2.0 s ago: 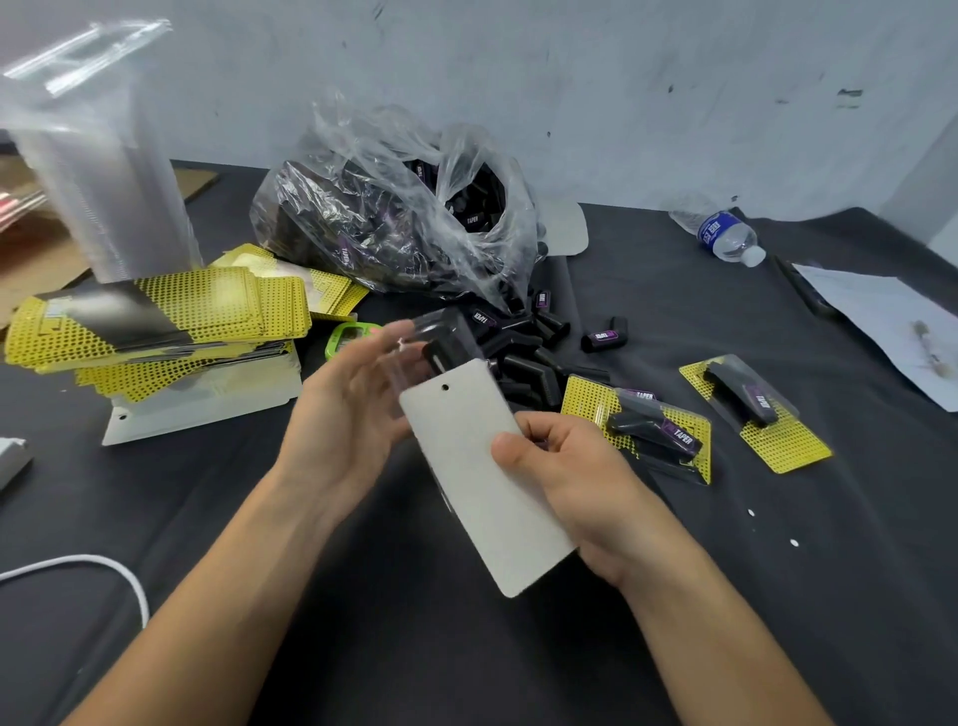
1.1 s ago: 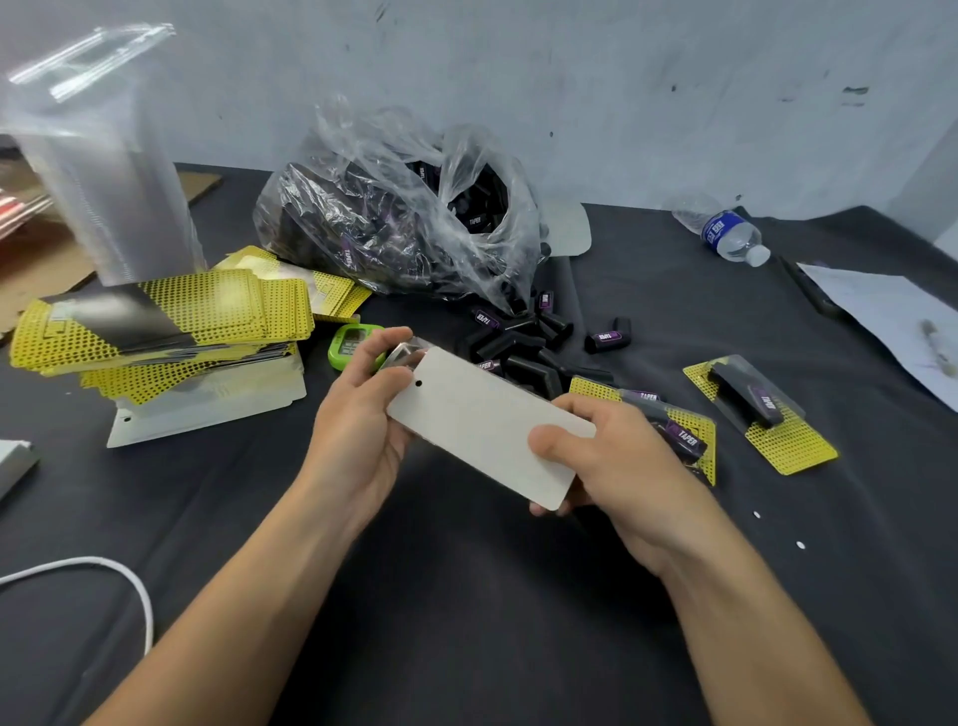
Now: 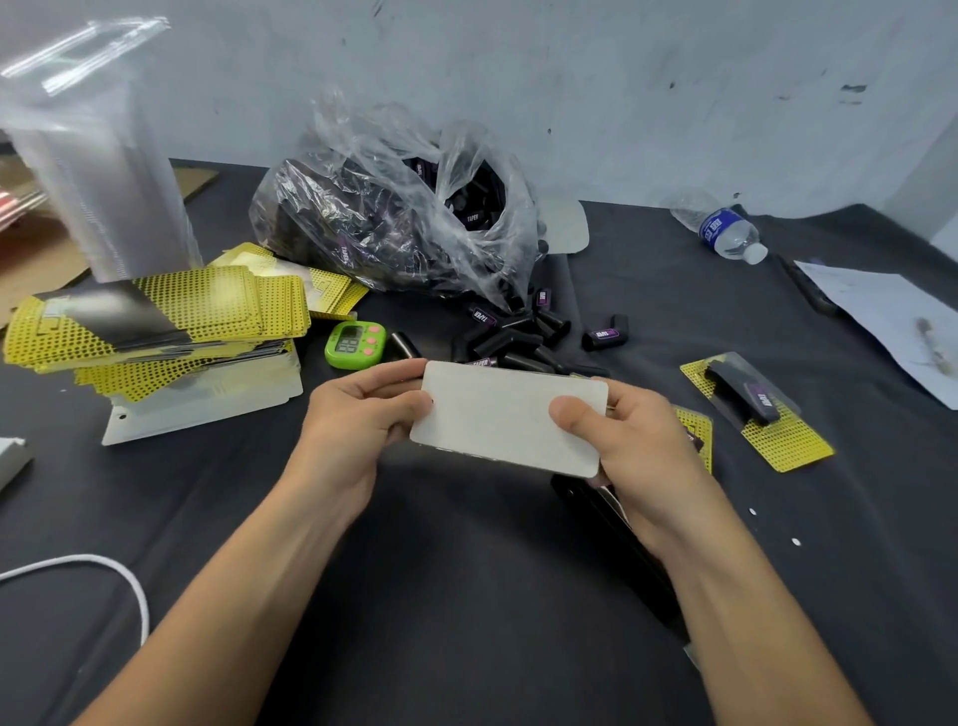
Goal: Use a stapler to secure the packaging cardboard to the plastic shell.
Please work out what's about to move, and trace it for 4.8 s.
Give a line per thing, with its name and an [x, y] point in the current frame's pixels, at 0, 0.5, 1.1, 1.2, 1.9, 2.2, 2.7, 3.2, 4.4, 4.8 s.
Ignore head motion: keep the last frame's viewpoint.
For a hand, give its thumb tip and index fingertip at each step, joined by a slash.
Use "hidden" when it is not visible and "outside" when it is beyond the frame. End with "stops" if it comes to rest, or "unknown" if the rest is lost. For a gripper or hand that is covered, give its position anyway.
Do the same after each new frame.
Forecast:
yellow carded handle blister package: [509, 418] [517, 385] [463, 392] [456, 386] [479, 386] [462, 381] [467, 388] [455, 379] [440, 343] [443, 337]
black stapler: [617, 542] [617, 542] [617, 542] [617, 542] [617, 542] [617, 542] [610, 503] [547, 515] [526, 481] [526, 482]
left hand: [431, 404]/[429, 366] [463, 388]/[444, 362] [456, 399]/[469, 381] [451, 411]/[460, 378] [488, 416]/[491, 391] [467, 412]/[473, 385] [475, 420]/[470, 380] [469, 409]/[461, 376] [446, 370]/[438, 337] [443, 375]/[442, 334]
right hand: [549, 408]/[540, 401] [563, 399]/[550, 402] [503, 448]/[494, 450] [497, 470]/[485, 432] [527, 439]/[550, 422] [610, 388]/[627, 403] [572, 530]/[635, 460] [510, 532]/[539, 476] [500, 500]/[497, 438] [501, 524]/[494, 436]

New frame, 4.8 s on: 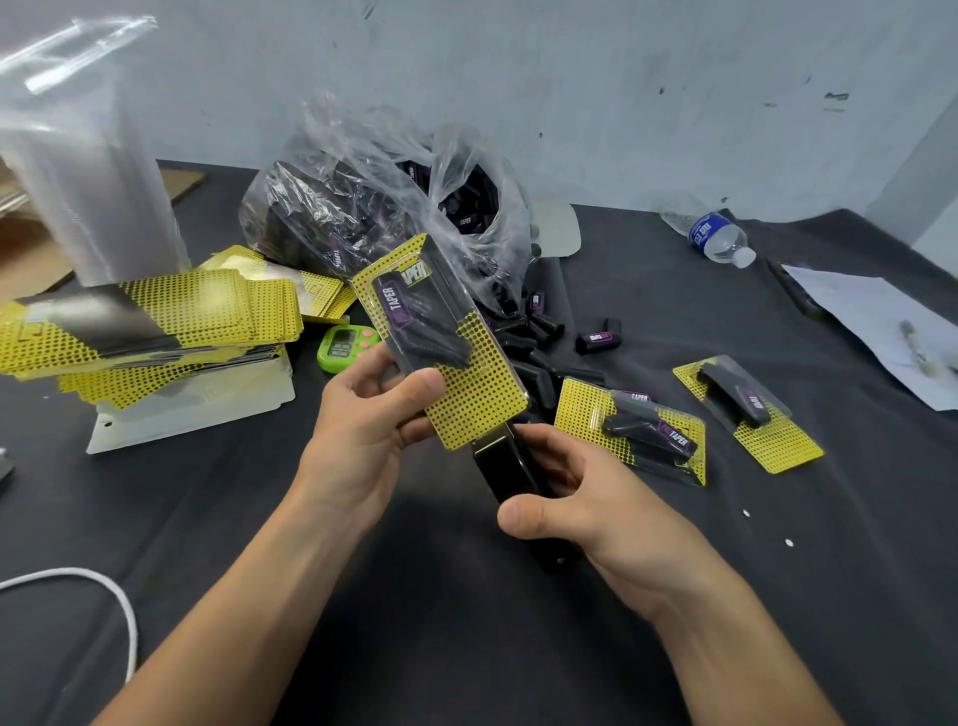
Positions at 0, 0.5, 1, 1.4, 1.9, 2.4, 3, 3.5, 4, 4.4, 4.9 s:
yellow carded handle blister package: [439, 343] [450, 344] [465, 355] [464, 356] [464, 358] [470, 357] [473, 362] [492, 351] [493, 345] [438, 365] [452, 355]
black stapler: [524, 488] [525, 496] [521, 496] [523, 496] [522, 496] [526, 503] [524, 503] [535, 507] [542, 510] [527, 512] [544, 530]
left hand: [440, 381]/[438, 340] [467, 393]/[458, 340] [473, 394]/[475, 350] [472, 393]/[476, 351] [473, 395]/[477, 352] [476, 394]/[485, 353] [479, 399]/[488, 360] [530, 443]/[535, 411] [527, 440]/[536, 424] [434, 376]/[451, 359] [442, 369]/[451, 345]
right hand: [499, 531]/[491, 441] [501, 547]/[496, 436] [491, 524]/[487, 442] [494, 518]/[488, 444] [493, 515]/[485, 446] [496, 511]/[489, 450] [491, 502]/[487, 444] [503, 482]/[497, 429] [507, 477]/[499, 432] [498, 516]/[481, 464] [522, 433]/[518, 426]

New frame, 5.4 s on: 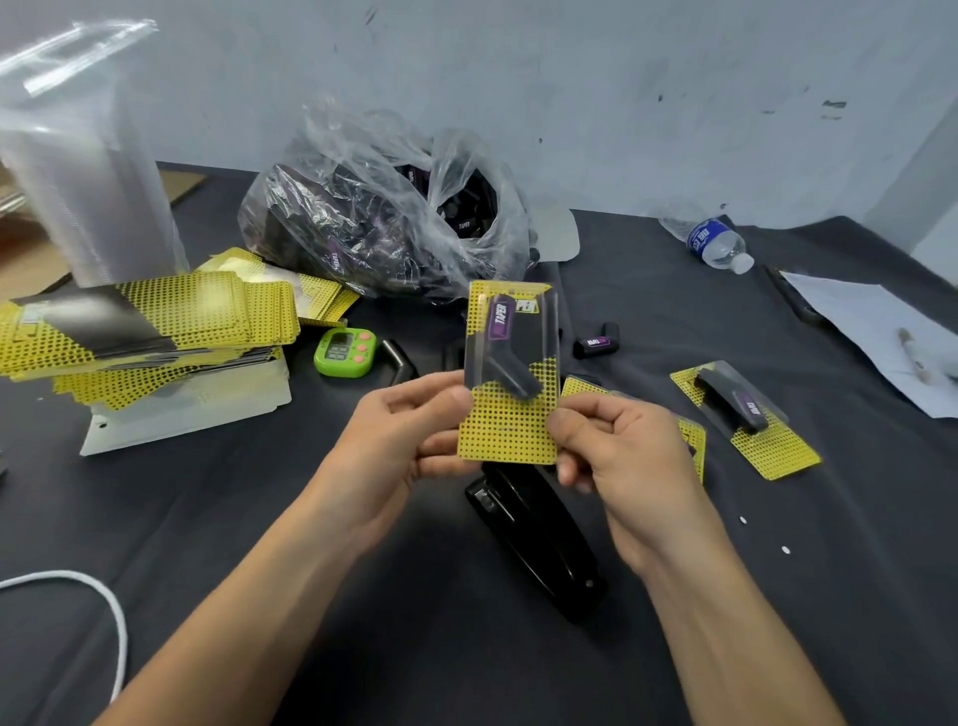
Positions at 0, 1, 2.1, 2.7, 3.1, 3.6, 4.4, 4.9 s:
yellow carded handle blister package: [510, 371] [537, 400] [526, 409] [574, 385] [558, 363] [556, 369] [547, 356] [560, 320]
left hand: [485, 394]/[490, 384] [504, 427]/[528, 401] [439, 404]/[455, 380] [480, 420]/[492, 395] [489, 430]/[505, 405] [508, 441]/[509, 374] [489, 417]/[501, 394] [536, 375]/[515, 322]
right hand: [547, 418]/[536, 421] [536, 423]/[534, 429] [565, 401]/[565, 361] [549, 386]/[576, 349] [498, 439]/[517, 374] [510, 442]/[513, 377] [520, 411]/[526, 356] [582, 396]/[594, 335]

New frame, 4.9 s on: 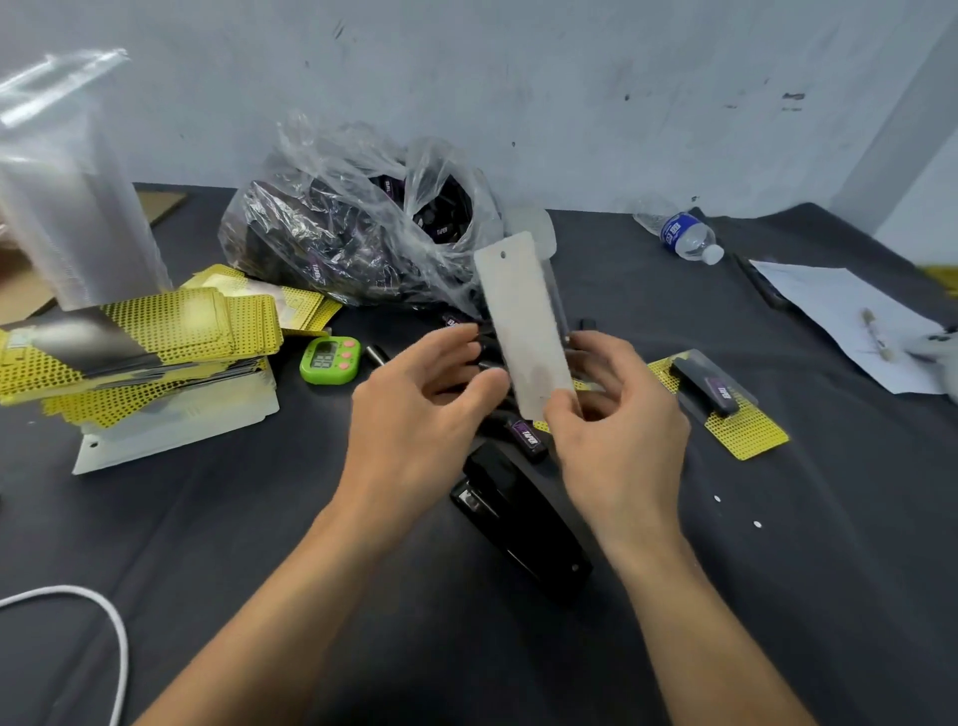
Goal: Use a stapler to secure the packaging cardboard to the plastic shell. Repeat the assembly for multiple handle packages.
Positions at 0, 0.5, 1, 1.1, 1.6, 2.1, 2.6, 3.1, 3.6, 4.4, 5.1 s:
yellow carded handle blister package: [525, 325] [539, 371] [600, 345] [633, 356] [630, 417] [899, 389] [810, 418] [789, 433] [757, 411] stops
yellow carded handle blister package: [720, 401] [695, 373] [657, 287] stops
yellow carded handle blister package: [576, 397] [576, 397] [576, 397] [576, 397] [597, 422] [804, 438] [753, 457] [739, 452] [728, 446] stops
left hand: [508, 377]/[488, 327] [539, 373]/[548, 355] [609, 390]/[619, 365] [599, 407]/[612, 373] [565, 385]/[609, 339] [694, 449]/[719, 404] [707, 428]/[776, 430] [679, 418]/[685, 382] [525, 327]/[566, 311] [220, 349]/[237, 268] outside
right hand: [555, 393]/[562, 335] [720, 414]/[718, 408] [576, 424]/[628, 310] [623, 430]/[656, 332] [648, 481]/[642, 386] [853, 414]/[906, 392] [832, 447]/[867, 421] [760, 466]/[812, 470] [614, 448]/[605, 432] [288, 269]/[253, 236] outside/[19, 92]

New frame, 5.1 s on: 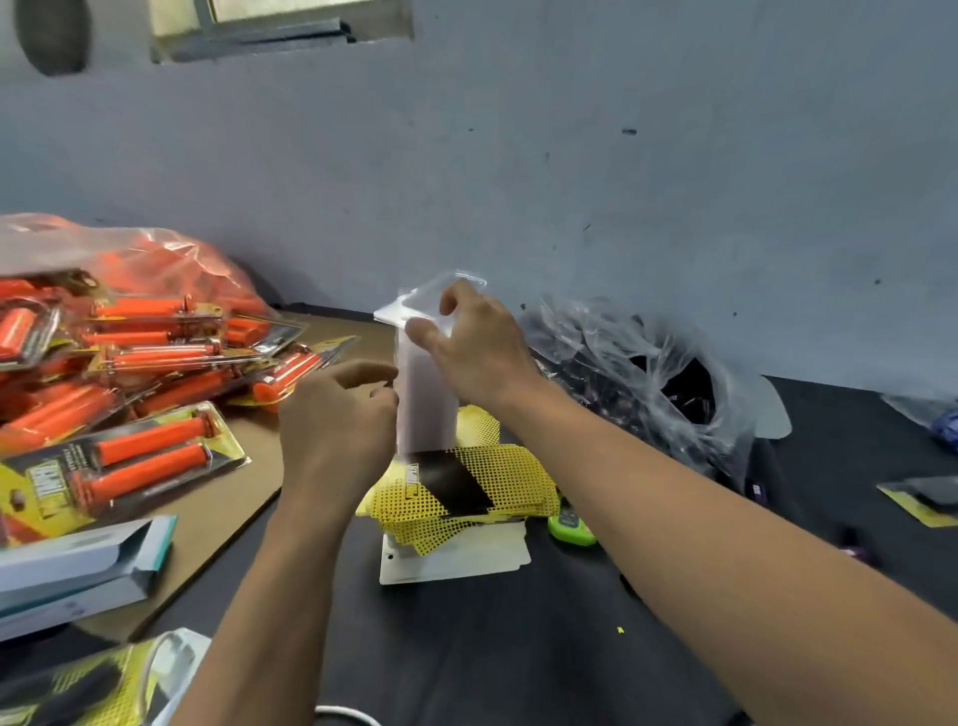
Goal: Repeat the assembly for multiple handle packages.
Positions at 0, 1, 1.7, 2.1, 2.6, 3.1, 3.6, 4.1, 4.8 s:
clear plastic blister shell: [434, 296] [415, 293] [598, 437] [671, 576] [620, 603] [598, 573] [624, 585] [647, 605] [652, 586]
black angled handle with purple label: hidden hidden hidden hidden hidden hidden [770, 521] [721, 572] [669, 595]
left hand: [379, 387]/[399, 366] [405, 303]/[391, 319] [560, 406]/[567, 409] [640, 513]/[660, 515] [611, 548]/[648, 550] [601, 529]/[622, 528] [613, 535]/[642, 544] [639, 544]/[680, 561] [651, 552]/[679, 555]
right hand: [411, 324]/[441, 308] [430, 309]/[441, 307] [589, 515]/[587, 476] [717, 702]/[659, 629] [680, 516]/[653, 501] [702, 472]/[680, 478] [753, 543]/[757, 517] [709, 613]/[705, 558] [657, 624]/[646, 566]

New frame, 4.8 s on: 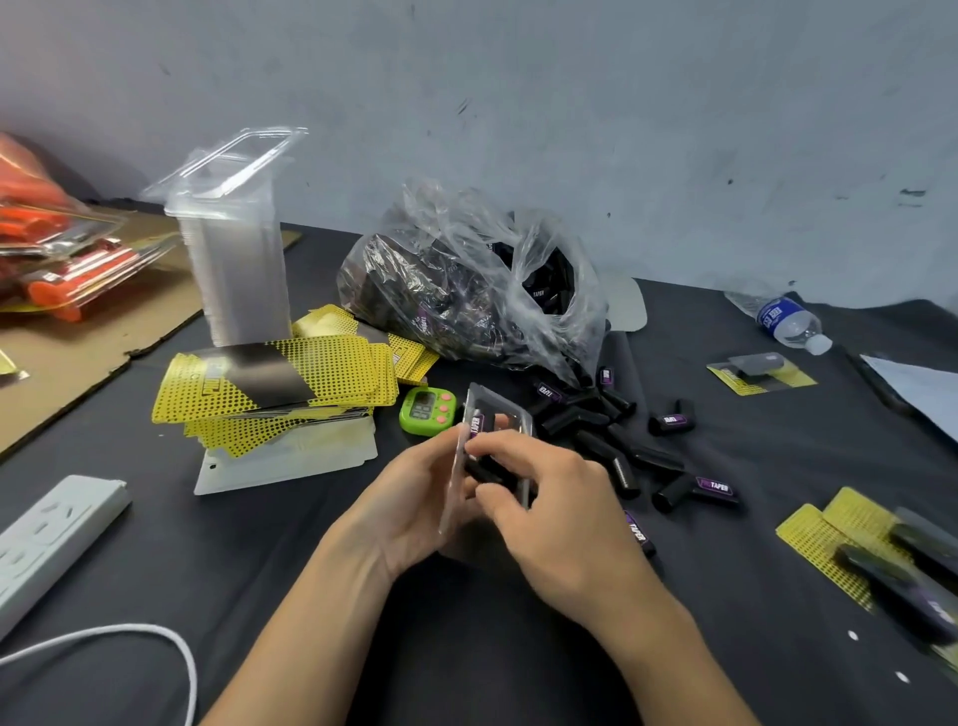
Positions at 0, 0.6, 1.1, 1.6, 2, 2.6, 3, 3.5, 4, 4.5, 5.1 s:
clear plastic blister shell: [486, 457] [475, 479] [458, 479] [467, 481] [476, 486] [477, 471] [501, 457] [487, 421] [492, 452] [491, 429] [545, 419]
black angled handle with purple label: [488, 457] [510, 453] [470, 464] [476, 453] [481, 455] [516, 418] [523, 413] [489, 417] [492, 437] [503, 429] [512, 435]
left hand: [483, 423]/[518, 427] [471, 412]/[516, 418] [475, 411]/[508, 429] [477, 414]/[509, 430] [483, 419]/[511, 434] [467, 409]/[508, 420] [479, 418]/[497, 397] [477, 448]/[482, 392] [464, 422]/[477, 380] [489, 474]/[498, 397] [551, 481]/[530, 356]
right hand: [475, 485]/[466, 431] [555, 426]/[516, 428] [485, 422]/[490, 408] [490, 454]/[483, 432] [501, 457]/[478, 419] [510, 441]/[540, 418] [532, 424]/[534, 428] [488, 410]/[523, 441] [519, 443]/[531, 405] [494, 438]/[530, 465] [532, 411]/[521, 453]

